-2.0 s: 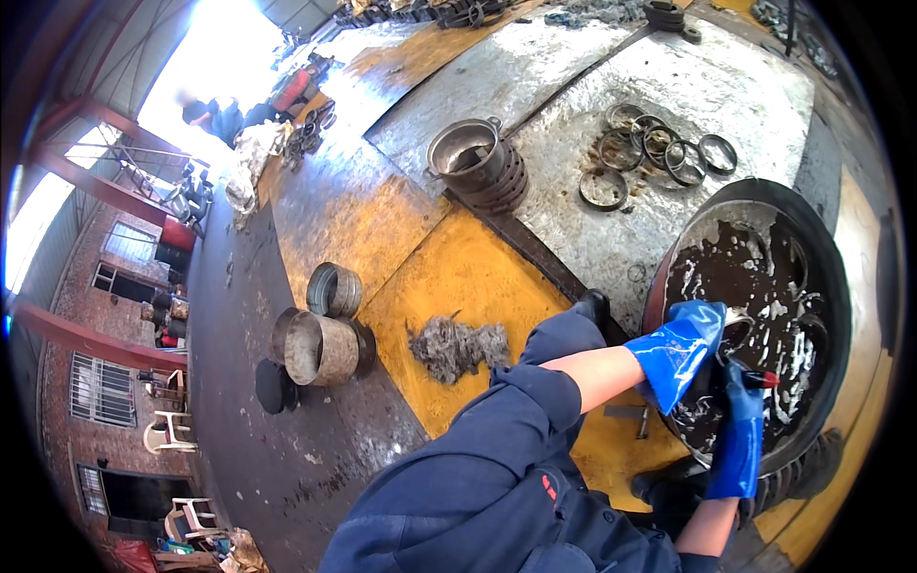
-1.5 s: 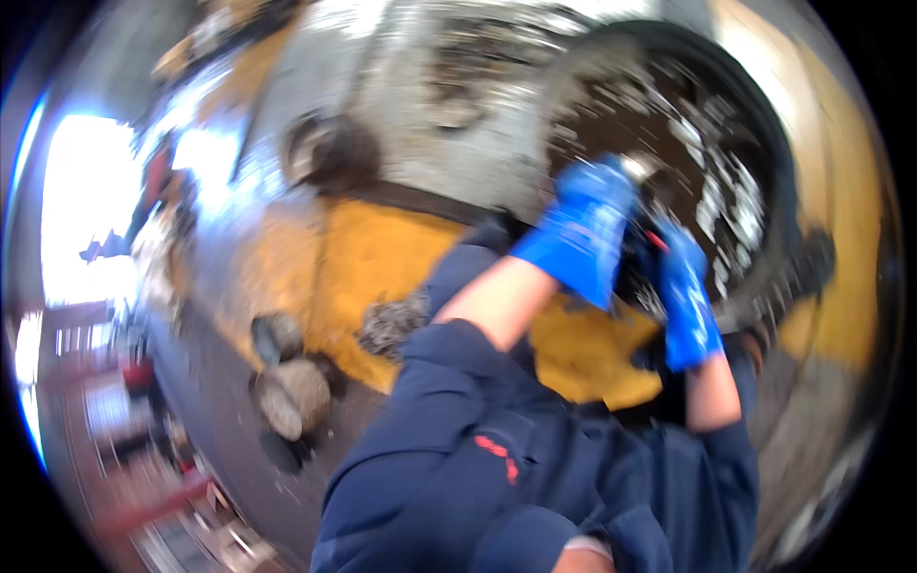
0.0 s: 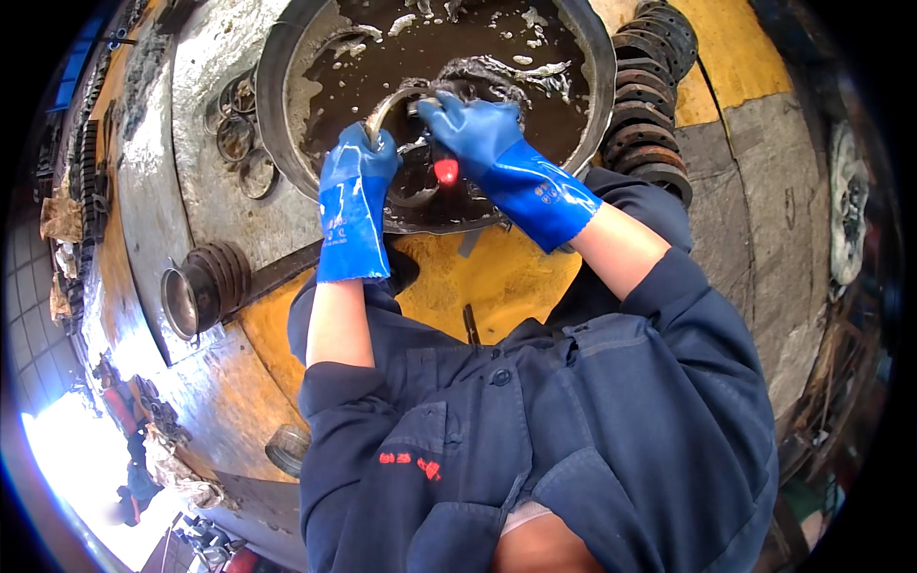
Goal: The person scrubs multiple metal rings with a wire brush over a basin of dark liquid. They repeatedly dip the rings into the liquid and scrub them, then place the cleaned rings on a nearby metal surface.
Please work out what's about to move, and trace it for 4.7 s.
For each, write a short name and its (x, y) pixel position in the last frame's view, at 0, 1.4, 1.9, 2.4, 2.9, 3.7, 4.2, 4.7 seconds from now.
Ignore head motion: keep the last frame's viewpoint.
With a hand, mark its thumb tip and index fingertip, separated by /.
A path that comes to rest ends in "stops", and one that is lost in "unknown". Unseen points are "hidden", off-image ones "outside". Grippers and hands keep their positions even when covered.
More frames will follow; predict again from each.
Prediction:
brush with red-tipped black handle: (440, 146) (450, 106) (470, 99) (475, 97) (475, 102) (439, 108) (442, 104) (458, 106)
left hand: (381, 131)/(369, 140) (392, 178)/(374, 151) (392, 177)/(372, 147) (379, 177)/(362, 150) (369, 183)/(355, 155) (394, 174)/(383, 148) (389, 179)/(373, 155) (381, 183)/(365, 158)
right hand: (440, 123)/(425, 104) (439, 112)/(448, 112) (457, 103)/(468, 105) (459, 93)/(472, 100) (462, 100)/(469, 107) (422, 110)/(426, 109) (429, 107)/(446, 117) (448, 106)/(461, 114)

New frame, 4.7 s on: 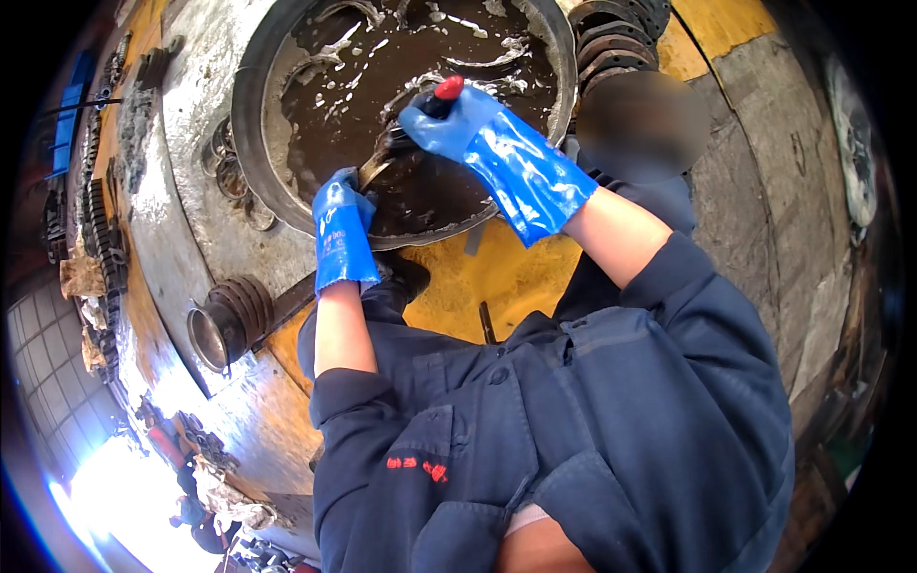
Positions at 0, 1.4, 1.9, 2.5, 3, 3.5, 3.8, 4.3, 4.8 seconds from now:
large steel bearing ring: (380, 165) (370, 169) (365, 164) (371, 148) (367, 156) (369, 147) (367, 143) (381, 148) (331, 133)
brush with red-tipped black handle: (420, 115) (426, 91) (395, 142) (422, 130) (396, 129) (428, 131) (406, 116) (425, 136) (426, 122)
left hand: (372, 199)/(353, 177) (353, 180)/(350, 168) (355, 171)/(353, 164) (358, 159)/(347, 147) (366, 165)/(362, 153) (366, 161)/(363, 150) (369, 160)/(364, 151) (372, 156)/(368, 146) (330, 160)/(314, 141)
right hand: (408, 117)/(426, 121) (402, 90)/(413, 110) (398, 140)/(374, 124) (391, 143)/(399, 150) (393, 129)/(383, 114) (400, 147)/(422, 143) (384, 126)/(383, 109) (399, 147)/(402, 153) (397, 120)/(417, 132)

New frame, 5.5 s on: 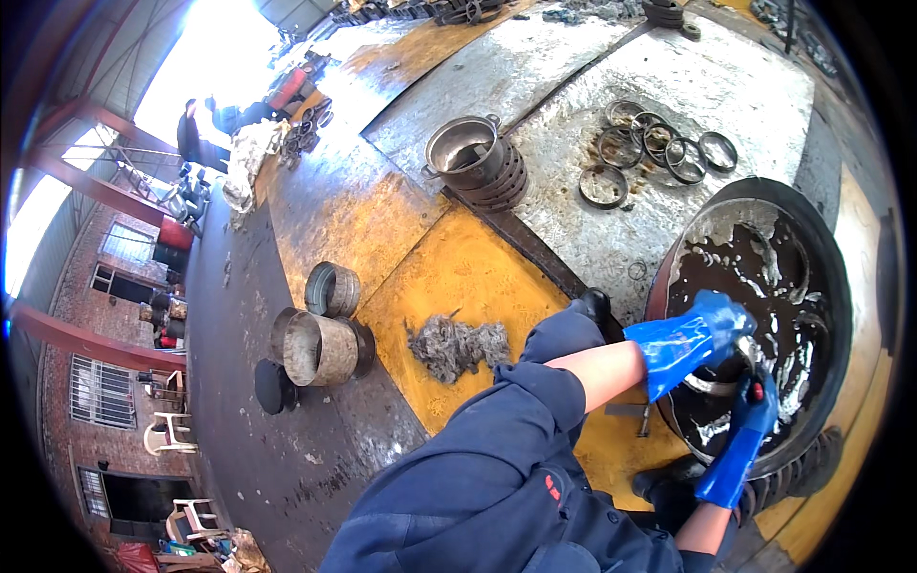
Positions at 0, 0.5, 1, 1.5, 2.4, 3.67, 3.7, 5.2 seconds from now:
large steel bearing ring: (724, 361) (734, 327) (722, 343) (756, 371) (727, 339) (725, 334) (725, 334) (697, 329)
brush with red-tipped black handle: (754, 381) (750, 401) (735, 373) (736, 414) (734, 388) (734, 362) (738, 358) (748, 374)
left hand: (721, 349)/(732, 340) (734, 337)/(735, 315) (733, 340)/(737, 319) (761, 382)/(763, 366) (730, 348)/(736, 328) (724, 331)/(730, 315) (725, 333)/(731, 317) (697, 341)/(709, 327)
right hand: (750, 377)/(758, 369) (745, 389)/(746, 383) (732, 367)/(728, 372) (724, 397)/(721, 396) (738, 370)/(748, 352) (734, 363)/(746, 349) (734, 364)/(745, 354) (742, 366)/(745, 358)

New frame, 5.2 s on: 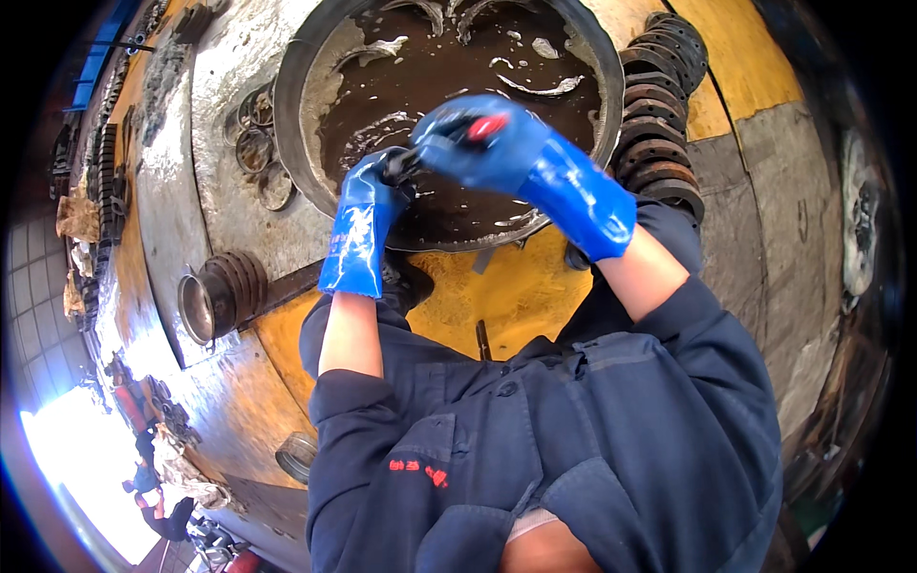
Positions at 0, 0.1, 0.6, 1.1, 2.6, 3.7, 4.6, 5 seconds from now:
large steel bearing ring: (401, 172) (408, 170) (401, 176) (391, 169) (443, 151) (416, 140) stops
brush with red-tipped black handle: (444, 145) (439, 153) (442, 147) (445, 127) (471, 138) (510, 115) (459, 148) (471, 127)
left hand: (412, 177)/(408, 155) (424, 181)/(422, 155) (416, 183)/(413, 163) (397, 178)/(392, 158) (453, 175)/(441, 157) (398, 164)/(382, 148) (413, 151)/(396, 141) (412, 146)/(393, 136)
right hand: (423, 155)/(423, 143) (427, 165)/(428, 147) (426, 160)/(432, 145) (431, 136)/(430, 124) (483, 140)/(475, 103) (493, 114)/(501, 130) (443, 151)/(448, 165) (453, 134)/(461, 137)

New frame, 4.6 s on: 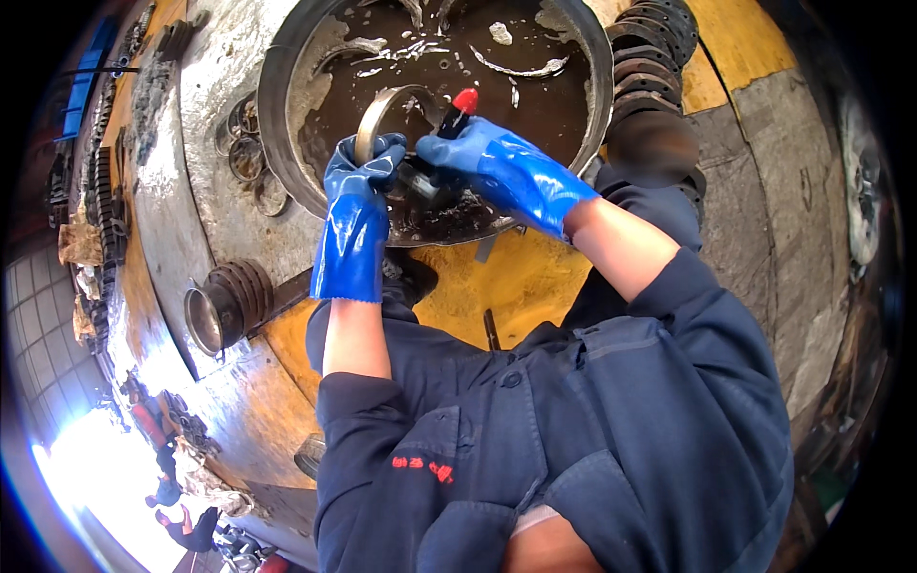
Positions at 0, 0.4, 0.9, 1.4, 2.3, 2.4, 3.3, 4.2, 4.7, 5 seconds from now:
large steel bearing ring: (398, 139) (398, 134) (415, 141) (429, 168) (414, 151) (398, 159) (384, 147) (392, 133) (422, 158) (404, 147)
brush with red-tipped black handle: (441, 140) (453, 118) (485, 90) (464, 133) (440, 189) (454, 112) (431, 123) (466, 127) (456, 129) (501, 109)
left hand: (396, 149)/(378, 141) (395, 143)/(375, 136) (428, 169)/(418, 150) (386, 146)/(385, 145) (379, 138)/(411, 157) (359, 139)/(396, 158) (338, 141)/(376, 142) (308, 143)/(355, 167) (411, 159)/(395, 139) (409, 161)/(399, 147)
right hand: (425, 145)/(433, 159) (436, 127)/(445, 129) (464, 97)/(476, 97) (442, 150)/(451, 156) (422, 198)/(417, 185) (429, 124)/(433, 123) (407, 130)/(405, 129) (435, 132)/(449, 142) (461, 134)/(451, 101) (473, 114)/(474, 107)

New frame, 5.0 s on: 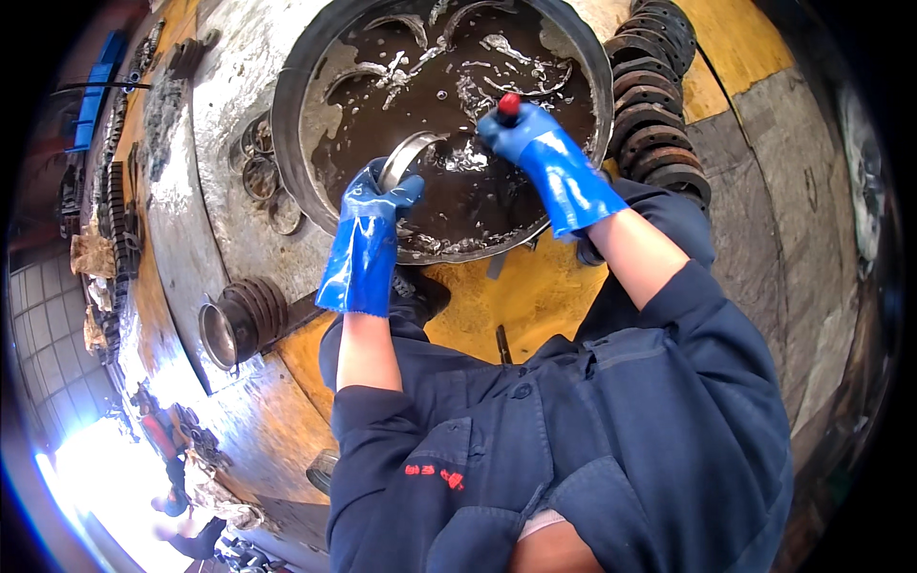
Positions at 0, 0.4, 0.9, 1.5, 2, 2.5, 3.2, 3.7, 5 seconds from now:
large steel bearing ring: (413, 169) (395, 181) (378, 165) (372, 166) (413, 172) (423, 166) (390, 151) (413, 147) (360, 153)
brush with red-tipped black handle: (504, 129) (428, 156) (484, 127) (457, 151) (452, 139) (469, 144) (500, 109) (488, 118) (518, 179)
left hand: (418, 182)/(408, 169) (408, 187)/(404, 172) (333, 176)/(344, 171) (314, 166)/(344, 150) (353, 149)/(385, 150) (374, 158)/(402, 163) (319, 152)/(353, 142) (379, 151)/(391, 151) (348, 174)/(363, 170)
right hand: (478, 135)/(479, 128) (406, 166)/(404, 155) (482, 103)/(472, 131) (438, 148)/(441, 163) (437, 136)/(431, 115) (442, 162)/(463, 161) (480, 101)/(479, 109) (474, 109)/(490, 131) (500, 187)/(518, 176)

